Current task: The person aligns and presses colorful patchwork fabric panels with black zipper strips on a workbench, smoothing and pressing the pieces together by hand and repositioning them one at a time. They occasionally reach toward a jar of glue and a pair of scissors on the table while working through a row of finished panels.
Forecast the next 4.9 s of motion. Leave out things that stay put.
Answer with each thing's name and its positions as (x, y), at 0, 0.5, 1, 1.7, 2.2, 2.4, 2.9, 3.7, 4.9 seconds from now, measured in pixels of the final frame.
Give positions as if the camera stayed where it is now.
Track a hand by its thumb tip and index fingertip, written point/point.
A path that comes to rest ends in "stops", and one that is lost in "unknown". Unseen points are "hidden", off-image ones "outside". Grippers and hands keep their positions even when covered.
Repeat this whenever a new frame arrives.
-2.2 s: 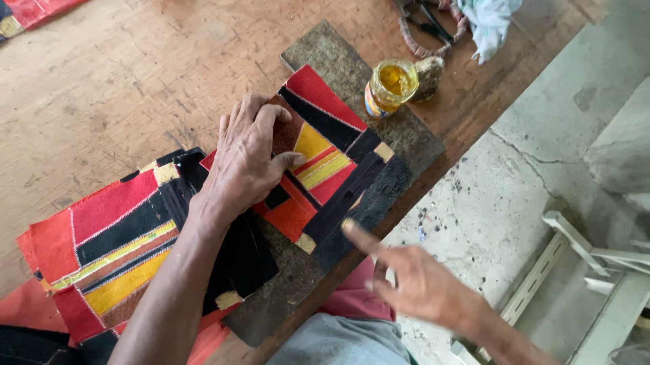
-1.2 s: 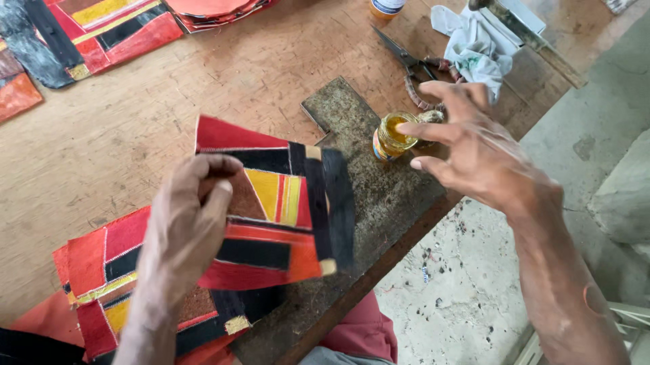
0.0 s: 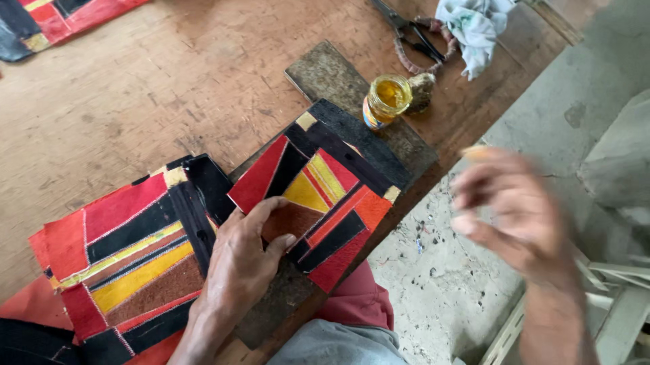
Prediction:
left hand: (292, 241)/(280, 197) (287, 228)/(278, 191) (286, 227)/(279, 189) (284, 226)/(278, 188) (286, 225)/(279, 190) (284, 224)/(279, 188) (287, 225)/(280, 187) (288, 227)/(263, 182) (295, 189)/(276, 135)
right hand: (465, 227)/(474, 165) (405, 259)/(390, 204) (376, 291)/(370, 220) (394, 262)/(378, 193) (353, 292)/(327, 253) (362, 291)/(328, 262) (415, 234)/(398, 185) (415, 226)/(395, 186) (415, 217)/(409, 147)

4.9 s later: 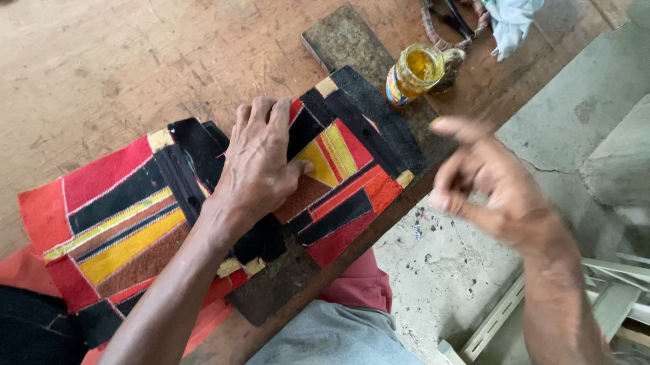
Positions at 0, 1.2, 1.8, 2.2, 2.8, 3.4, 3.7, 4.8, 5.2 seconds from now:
patchwork zipper panel with yellow triangle: (331, 164) (328, 166) (314, 187) (303, 159) (329, 154) (328, 156) (331, 154) (335, 152) (335, 150)
left hand: (304, 166)/(288, 106) (302, 161)/(287, 108) (277, 150)/(269, 113) (290, 203)/(291, 168) (309, 202)/(296, 159) (310, 204)/(298, 159) stops
right hand: (435, 204)/(435, 128) (387, 265)/(358, 216) (444, 141)/(441, 82) (414, 125)/(409, 88) (501, 184)/(562, 123) (399, 260)/(394, 197) (396, 245)/(397, 175) (385, 263)/(362, 229) (380, 270)/(343, 235)

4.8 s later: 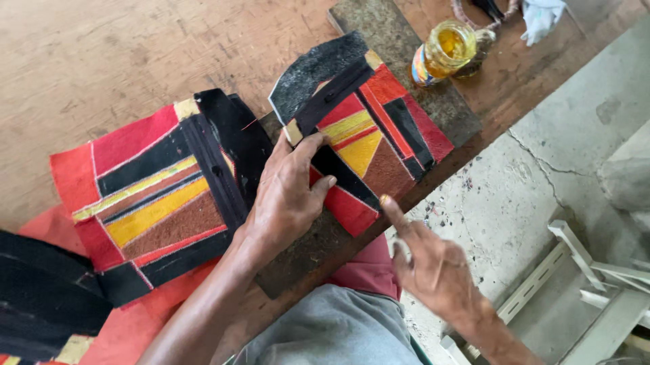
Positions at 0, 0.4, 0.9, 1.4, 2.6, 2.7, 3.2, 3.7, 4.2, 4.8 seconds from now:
left hand: (335, 180)/(327, 135) (332, 182)/(324, 137) (331, 182)/(315, 125) (331, 183)/(314, 125) (331, 181)/(313, 125) (331, 181)/(313, 125) (333, 182)/(315, 125) (329, 181)/(309, 126) (319, 158)/(287, 95) (323, 142)/(307, 63)
right hand: (400, 248)/(379, 212) (393, 256)/(358, 218) (443, 192)/(418, 162) (441, 100)/(438, 66) (396, 243)/(385, 163) (388, 240)/(373, 160) (386, 261)/(351, 205) (400, 257)/(367, 219) (368, 258)/(344, 215) (459, 181)/(435, 134)

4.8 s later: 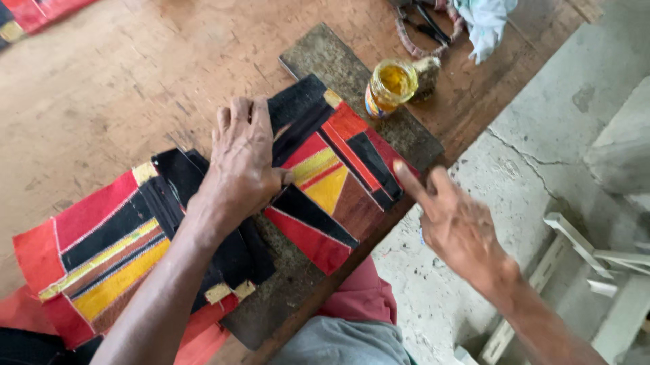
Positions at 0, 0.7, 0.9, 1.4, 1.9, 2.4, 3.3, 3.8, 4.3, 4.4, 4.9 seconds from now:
patchwork zipper panel with yellow triangle: (320, 172) (301, 175) (262, 163) (311, 184) (316, 182) (316, 183) (320, 180) (319, 180) (316, 175) (317, 175) (319, 184)
left hand: (292, 180)/(265, 108) (249, 139)/(227, 93) (206, 171)/(202, 132) (279, 229)/(270, 192) (289, 238)/(273, 199) (288, 239)/(273, 200) (293, 241)/(277, 201) (293, 241)/(278, 203) (292, 236)/(276, 199) (293, 236)/(275, 199) (291, 242)/(277, 203)
right hand: (434, 200)/(401, 158) (441, 157)/(435, 96) (425, 135)/(414, 87) (424, 113)/(405, 72) (480, 216)/(508, 142) (389, 282)/(369, 229) (369, 285)/(357, 227) (376, 282)/(340, 244) (391, 278)/(352, 237) (376, 280)/(353, 233) (430, 175)/(434, 122)

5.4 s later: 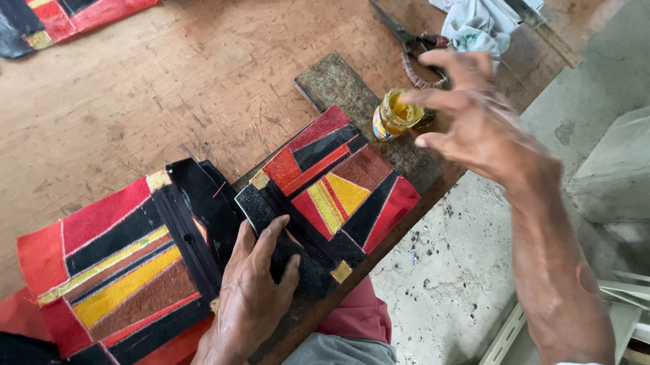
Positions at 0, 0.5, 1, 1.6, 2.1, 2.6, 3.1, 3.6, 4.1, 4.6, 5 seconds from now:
patchwork zipper panel with yellow triangle: (325, 203) (326, 202) (325, 202) (326, 203) (327, 201) (324, 203) (323, 202) (298, 191) outside outside outside
left hand: (296, 260)/(283, 215) (294, 261)/(281, 214) (294, 260)/(280, 214) (296, 259)/(281, 213) (297, 257)/(280, 213) (294, 259)/(278, 213) (291, 261)/(275, 215) (256, 257)/(271, 205) outside unknown
right hand: (416, 147)/(400, 110) (439, 241)/(441, 179) (383, 286)/(362, 230) (392, 270)/(358, 236) (399, 283)/(364, 251) (443, 241)/(416, 196) (426, 247)/(392, 201) (404, 272)/(398, 238) (245, 236)/(235, 178) outside outside

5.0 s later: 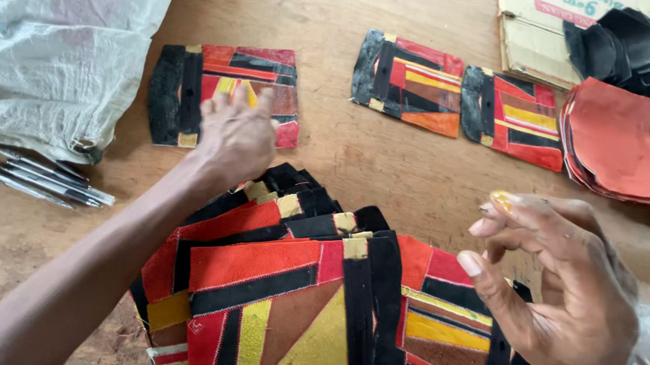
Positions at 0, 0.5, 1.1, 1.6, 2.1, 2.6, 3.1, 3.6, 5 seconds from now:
patchwork zipper panel with yellow triangle: (225, 96) (292, 49) (293, 43) (293, 43) (293, 43) (293, 43) hidden hidden hidden
patchwork zipper panel with long yellow and brown stripes: (447, 324) (447, 324) (447, 324) (441, 325) outside outside outside outside outside
left hand: (265, 128)/(261, 91) (339, 84)/(339, 56) (411, 149)/(471, 110) (403, 284)/(412, 253) outside (519, 358)/(529, 343) outside/(573, 328) outside/(580, 354) outside/(570, 336)
right hand: (470, 255)/(513, 196) (485, 240)/(533, 182) (563, 296)/(632, 249) outside outside outside outside outside outside

